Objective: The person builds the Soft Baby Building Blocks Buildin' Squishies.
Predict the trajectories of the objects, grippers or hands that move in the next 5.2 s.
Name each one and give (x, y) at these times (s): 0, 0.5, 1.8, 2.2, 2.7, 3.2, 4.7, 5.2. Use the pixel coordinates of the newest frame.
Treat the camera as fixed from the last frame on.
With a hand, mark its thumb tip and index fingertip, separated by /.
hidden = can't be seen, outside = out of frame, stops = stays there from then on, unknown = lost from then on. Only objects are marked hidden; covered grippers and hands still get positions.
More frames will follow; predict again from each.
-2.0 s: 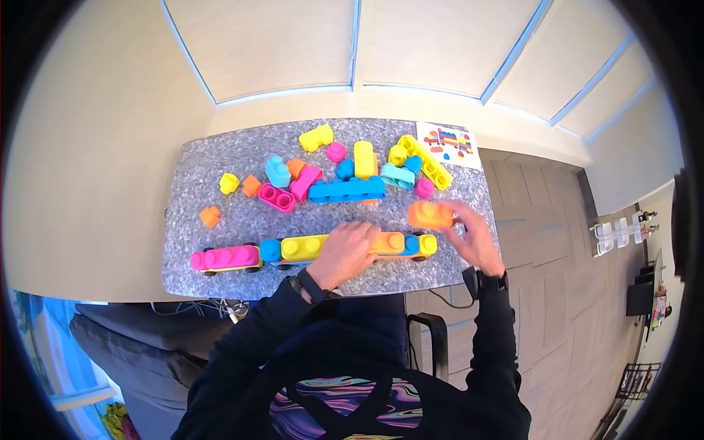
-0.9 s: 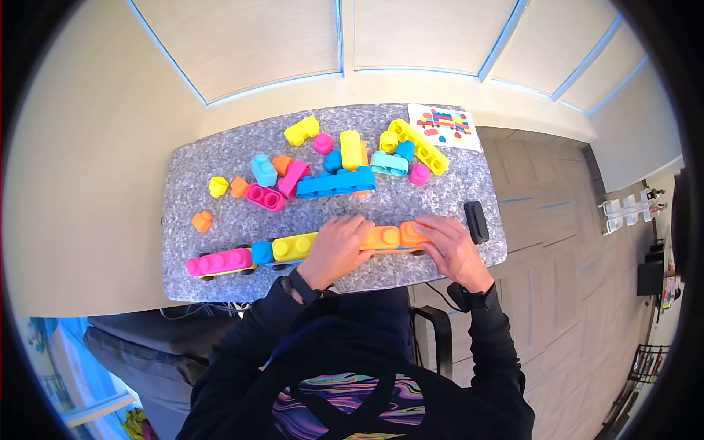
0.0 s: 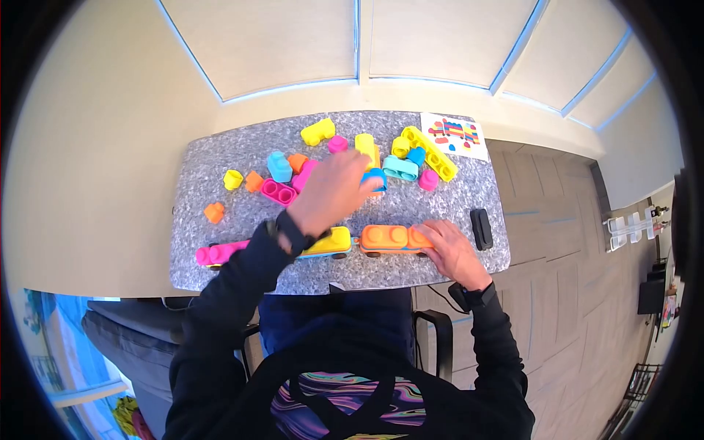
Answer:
yellow two-stud block: (365, 148) (368, 141) (394, 234) stops
yellow single-stud block: (232, 179) (232, 179) (232, 179) (232, 179) (232, 177) (351, 201) (423, 234) (425, 234)
left hand: (379, 188)/(367, 164) (377, 150)/(362, 140) (390, 243)/(390, 219) (328, 203)/(328, 184) (234, 180)/(228, 165) (346, 213)/(338, 188) (300, 279)/(302, 271) (299, 279)/(299, 269)
right hand: (428, 248)/(417, 225) (427, 248)/(418, 224) (425, 249)/(419, 222) (425, 250)/(421, 222) (431, 252)/(438, 215) (424, 252)/(436, 225) (428, 246)/(422, 220) (427, 247)/(427, 217)

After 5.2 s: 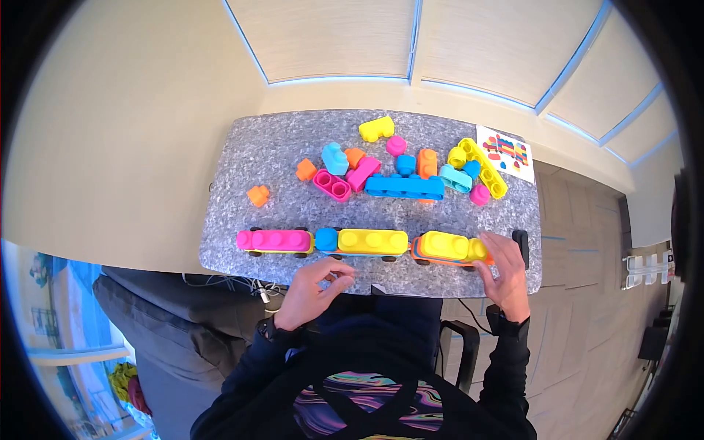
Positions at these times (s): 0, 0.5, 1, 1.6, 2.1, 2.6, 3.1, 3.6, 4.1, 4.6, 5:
light blue two-stud block: (334, 158) (335, 159) (330, 151) (282, 195) (282, 236) stops
left hand: (349, 278)/(350, 269) (340, 164)/(330, 147) (337, 159)/(329, 141) (270, 205)/(275, 179) (274, 247)/(285, 221) (285, 248)/(285, 228) stops
right hand: (477, 262)/(483, 234) (484, 259)/(489, 242) (496, 266)/(501, 253) (496, 259)/(500, 246) (487, 251)/(488, 238) (486, 250)/(487, 236) (488, 254)/(492, 239) (500, 250)/(503, 237) stops

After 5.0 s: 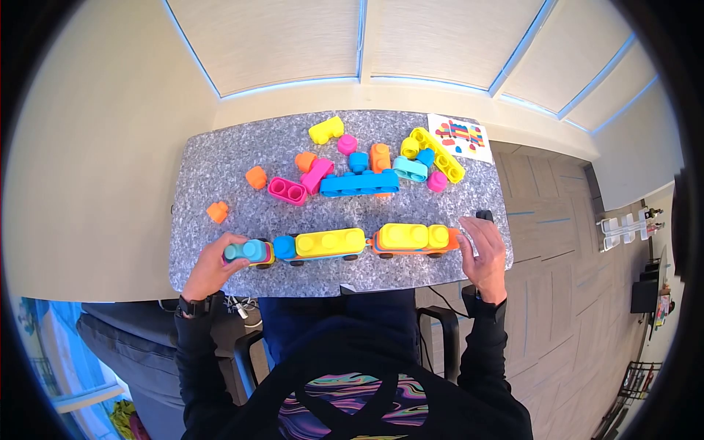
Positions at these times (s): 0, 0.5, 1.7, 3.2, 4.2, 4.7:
blue single-stud block: (426, 158) (426, 158) (426, 158) (422, 159) (454, 167) (466, 239)
left hand: (246, 261)/(243, 240) (317, 253)/(314, 222) (303, 246)/(298, 238) (290, 250)/(287, 245) (278, 236)/(277, 228) (280, 166)/(279, 153)

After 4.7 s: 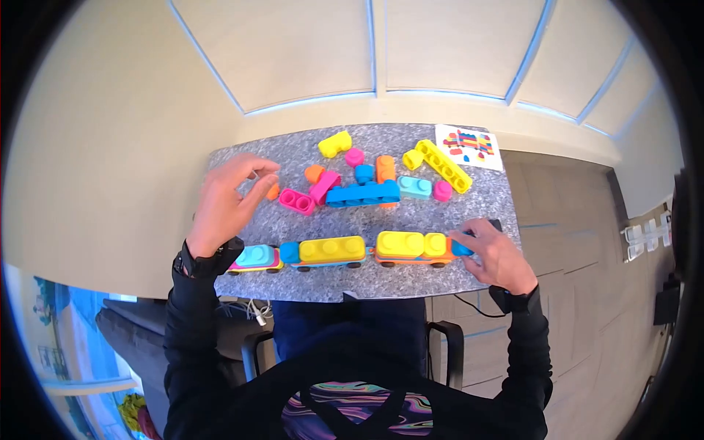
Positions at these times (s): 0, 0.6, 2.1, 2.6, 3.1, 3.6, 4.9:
yellow single-stud block: (412, 159) (415, 159) (220, 252) (225, 258) stops
orange single-stud block: (233, 220) (233, 220) (233, 220) (233, 220) (233, 220) (233, 220) (239, 254)
left hand: (273, 176)/(272, 165) (409, 155)/(404, 144) (217, 263)/(217, 241) (222, 267)/(224, 244) (228, 265)/(231, 244) (229, 255)/(229, 238) (236, 262)/(240, 240)
right hand: (468, 259)/(455, 232) (456, 258)/(445, 224) (450, 252)/(459, 220) (439, 251)/(442, 225) (438, 254)/(436, 229) stops

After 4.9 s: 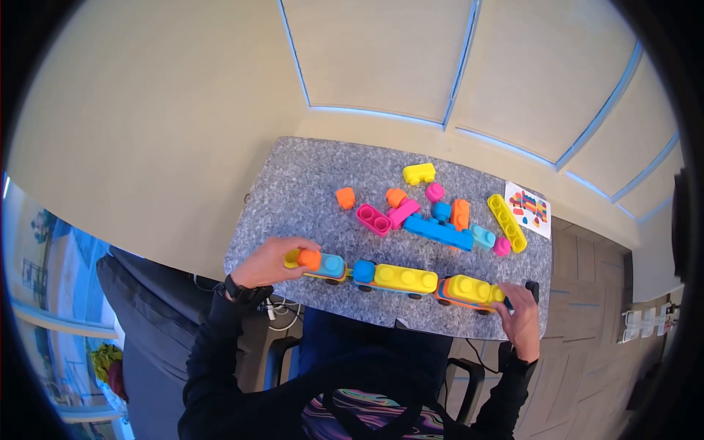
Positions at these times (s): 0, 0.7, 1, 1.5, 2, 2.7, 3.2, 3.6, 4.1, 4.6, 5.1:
orange single-stud block: (345, 198) (345, 198) (345, 201) (341, 199) (329, 263) stops
pink two-stud block: (373, 220) (373, 220) (373, 220) (373, 220) (373, 220) (373, 220) (378, 223) (399, 240) (388, 263) (376, 270) (376, 271)
left hand: (306, 267)/(317, 246) (330, 200)/(344, 185) (336, 205)/(353, 196) (337, 211)/(346, 189) (323, 269)/(329, 249) (354, 217)/(359, 199) (361, 227)/(373, 215) (379, 241)/(393, 218) (371, 270)/(380, 249) (363, 280)/(369, 255) (363, 283)/(369, 258)
right hand: (496, 305)/(502, 284) (494, 304)/(502, 284) (494, 303)/(503, 285) (494, 304)/(502, 284) (494, 305)/(500, 284) (467, 270)/(472, 250) (466, 278)/(469, 258) (445, 251)/(448, 230) (402, 268)/(402, 244) (394, 282)/(390, 258) (393, 286)/(388, 259)

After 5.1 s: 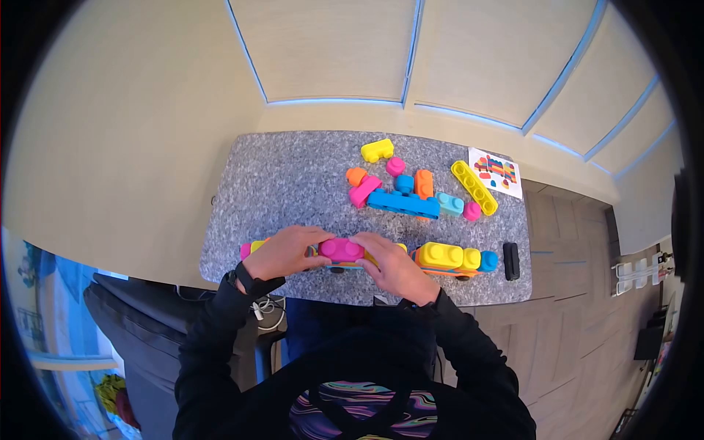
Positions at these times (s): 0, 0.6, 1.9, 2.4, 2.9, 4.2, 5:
pink two-stud block: (365, 190) (365, 190) (387, 209) (389, 248) (387, 250) (387, 257) (387, 257)
long blue four-stud block: (403, 205) (403, 205) (403, 205) (403, 205) (403, 205) (406, 226) (372, 245)
left hand: (331, 264)/(334, 238) (357, 188)/(342, 177) (373, 224)/(366, 199) (375, 261)/(379, 231) (373, 262)/(376, 238) (373, 229)/(367, 215) (318, 250)/(328, 229)
right hand: (362, 263)/(353, 236) (425, 268)/(426, 252) (412, 241)/(421, 207) (404, 261)/(405, 231) (405, 262)/(402, 238) (469, 262)/(473, 243) (409, 257)/(407, 228)

